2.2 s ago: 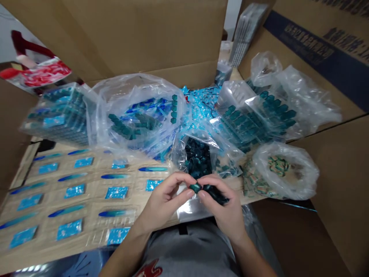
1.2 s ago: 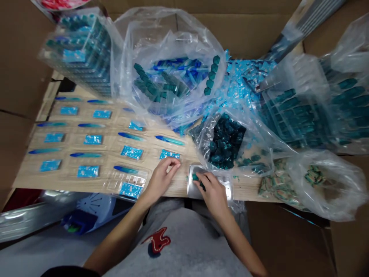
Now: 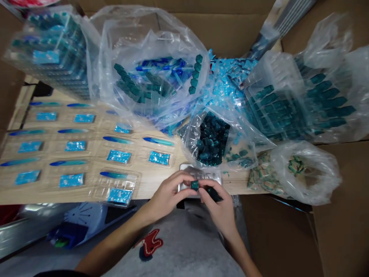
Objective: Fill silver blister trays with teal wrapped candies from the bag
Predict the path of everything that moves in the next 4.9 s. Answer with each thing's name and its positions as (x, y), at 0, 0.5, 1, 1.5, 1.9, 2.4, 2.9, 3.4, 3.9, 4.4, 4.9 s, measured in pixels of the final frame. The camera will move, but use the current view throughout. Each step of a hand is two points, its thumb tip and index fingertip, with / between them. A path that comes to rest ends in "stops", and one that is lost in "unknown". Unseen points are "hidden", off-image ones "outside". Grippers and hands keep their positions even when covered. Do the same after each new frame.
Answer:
handful of teal candies: (213, 194) (227, 192) (241, 193) (243, 203) (246, 203) (241, 198) (233, 204) (224, 199) (221, 199) (208, 199) hidden
teal candy: (195, 185) (193, 177) stops
teal candy: hidden hidden hidden hidden hidden hidden hidden (211, 192) (207, 193) (200, 194) (192, 176)
left hand: (193, 188)/(195, 184) (195, 180)/(194, 174) (193, 172)/(196, 171) (186, 167)/(189, 168) (183, 165)/(181, 168) (183, 170)/(183, 175) (228, 198)/(239, 194) (208, 191)/(213, 184) (203, 197)/(203, 199) (194, 201)/(202, 193) (180, 182)/(186, 179)
right hand: (200, 188)/(197, 185) (217, 185)/(214, 182) (230, 185)/(226, 183) (233, 193)/(226, 191) (236, 194)/(228, 191) (231, 191)/(226, 188) (223, 207)/(220, 183) (216, 195)/(212, 190) (208, 195)/(208, 192) (201, 193)/(201, 195) (202, 180)/(195, 177)

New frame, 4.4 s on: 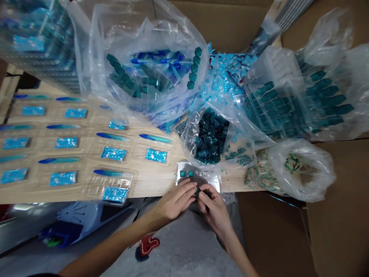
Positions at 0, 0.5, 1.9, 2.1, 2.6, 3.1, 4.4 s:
handful of teal candies: (206, 197) hidden (217, 199) (218, 201) hidden hidden hidden
teal candy: (198, 192) (190, 174) (200, 174) stops
teal candy: hidden hidden (206, 188) (209, 193) (210, 190) (208, 194) (207, 175)
left hand: (192, 199)/(200, 191) (177, 180)/(184, 177) (202, 193)/(201, 190) (202, 196)/(204, 196) (205, 198)/(207, 192) (205, 198)/(206, 198) (185, 177)/(193, 174)
right hand: (199, 192)/(199, 192) (200, 177)/(193, 175) (204, 197)/(207, 183) (205, 197)/(205, 188) (206, 194)/(202, 185) (206, 197)/(204, 189) (212, 179)/(202, 171)

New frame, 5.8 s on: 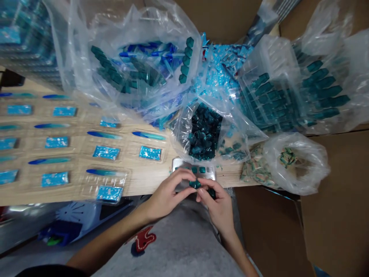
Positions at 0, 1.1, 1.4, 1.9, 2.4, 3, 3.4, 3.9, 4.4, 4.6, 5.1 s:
clear silver blister tray: (194, 172) (194, 172) (194, 172) (194, 172) (194, 172) (194, 172) (203, 181) (297, 102) (284, 92) stops
handful of teal candies: (211, 193) (212, 205) (209, 204) (215, 202) (226, 188) (235, 176) (261, 166) (311, 147) (310, 157) (244, 183) (214, 186)
teal candy: (186, 170) (186, 170) (186, 170) (186, 170) (186, 170) (186, 170) (193, 180) (300, 84) hidden hidden hidden
teal candy: (194, 169) (194, 169) (194, 169) (194, 169) (194, 169) (194, 169) (202, 180) (301, 97) hidden hidden hidden
teal candy: (202, 169) (202, 169) (202, 169) (202, 169) (202, 169) (202, 169) (213, 182) (316, 106) hidden hidden hidden
teal candy: (195, 185) (197, 207) (194, 204) (199, 194) (211, 171) (213, 170) (222, 182) (318, 118) hidden hidden hidden
left hand: (192, 187)/(196, 181) (202, 213)/(189, 207) (196, 214)/(194, 211) (197, 200)/(202, 195) (191, 188)/(189, 190) (196, 190)/(194, 193) (201, 206)/(201, 209) (181, 185)/(190, 186) (190, 184)/(196, 185) (195, 184)/(203, 180) (203, 185)/(206, 187)
right hand: (198, 188)/(195, 181) (197, 222)/(200, 208) (189, 214)/(200, 212) (197, 200)/(194, 188) (213, 173)/(208, 166) (223, 171)/(219, 166) (224, 188)/(223, 166) (322, 124)/(332, 112) (327, 133)/(318, 121) (250, 172)/(241, 155) (228, 185)/(215, 157)

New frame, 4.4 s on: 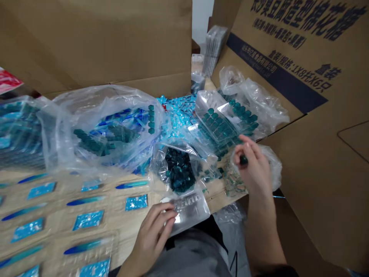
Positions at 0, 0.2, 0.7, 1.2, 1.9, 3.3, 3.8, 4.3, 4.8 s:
handful of teal candies: (243, 160) (201, 197) (170, 208) hidden hidden (178, 171) (181, 167) (178, 190) (174, 203)
teal candy: hidden hidden (178, 210) (182, 216) (198, 206) (193, 195) stops
left hand: (169, 218)/(176, 216) (171, 215)/(177, 208) (175, 213)/(176, 214) (181, 222)/(182, 217) (182, 228)/(188, 220) (173, 172)/(173, 166) (173, 169)/(177, 163) (180, 196)/(184, 187) (174, 206)/(175, 204)
right hand: (241, 143)/(237, 135) (204, 187)/(195, 177) (185, 204)/(173, 186) (183, 215)/(181, 213) (200, 212)/(194, 205) (187, 178)/(182, 166) (185, 171)/(185, 161) (184, 195)/(185, 181) (177, 209)/(177, 196)

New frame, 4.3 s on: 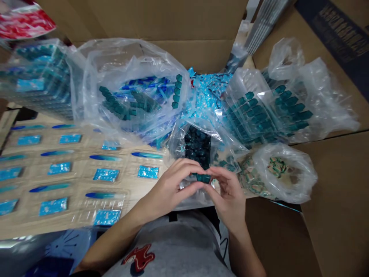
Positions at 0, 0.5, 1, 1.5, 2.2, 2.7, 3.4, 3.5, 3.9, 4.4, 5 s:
handful of teal candies: (203, 178) (197, 190) (243, 198) (202, 187) stops
handful of teal candies: hidden hidden hidden hidden hidden hidden (204, 158) (203, 158) (210, 168) (230, 182) (205, 210)
teal candy: hidden hidden hidden hidden hidden hidden hidden hidden (199, 163) (173, 176) (176, 197)
left hand: (200, 183)/(207, 176) (192, 191)/(195, 190) (230, 188)/(235, 185) (192, 158)/(198, 157) (201, 158)/(208, 154) (206, 154)/(207, 156) (197, 152)/(206, 148) (196, 152)/(201, 144) (194, 165)/(202, 160) (175, 174)/(177, 174) (176, 204)/(181, 192)
right hand: (203, 184)/(209, 170) (196, 196)/(198, 183) (242, 202)/(243, 193) (202, 188)/(197, 182) (211, 190)/(207, 181) (219, 192)/(213, 187) (212, 147)/(206, 148) (209, 148)/(204, 148) (200, 168)/(201, 158) (224, 171)/(225, 174) (202, 200)/(197, 200)

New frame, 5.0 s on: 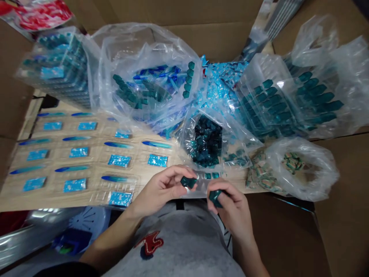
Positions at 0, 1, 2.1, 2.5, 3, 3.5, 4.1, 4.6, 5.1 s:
handful of teal candies: (216, 198) (216, 202) (220, 198) (221, 197) (217, 195) (212, 194) (208, 197) (213, 202) (209, 204)
teal candy: (188, 182) (202, 180) stops
left hand: (188, 189)/(193, 178) (200, 184)/(205, 180) (194, 179)/(200, 178) (202, 184)/(208, 177) (204, 187)/(209, 176) (196, 186)/(200, 184) (193, 190)/(201, 182) (195, 193)/(199, 191) (192, 191)/(200, 193)
right hand: (213, 189)/(208, 188) (212, 195)/(208, 185) (219, 188)/(214, 187) (220, 187)/(214, 187) (214, 190)/(210, 179) (202, 187)/(202, 188) (201, 190)/(198, 193) (202, 196)/(201, 202) (200, 197)/(195, 201)

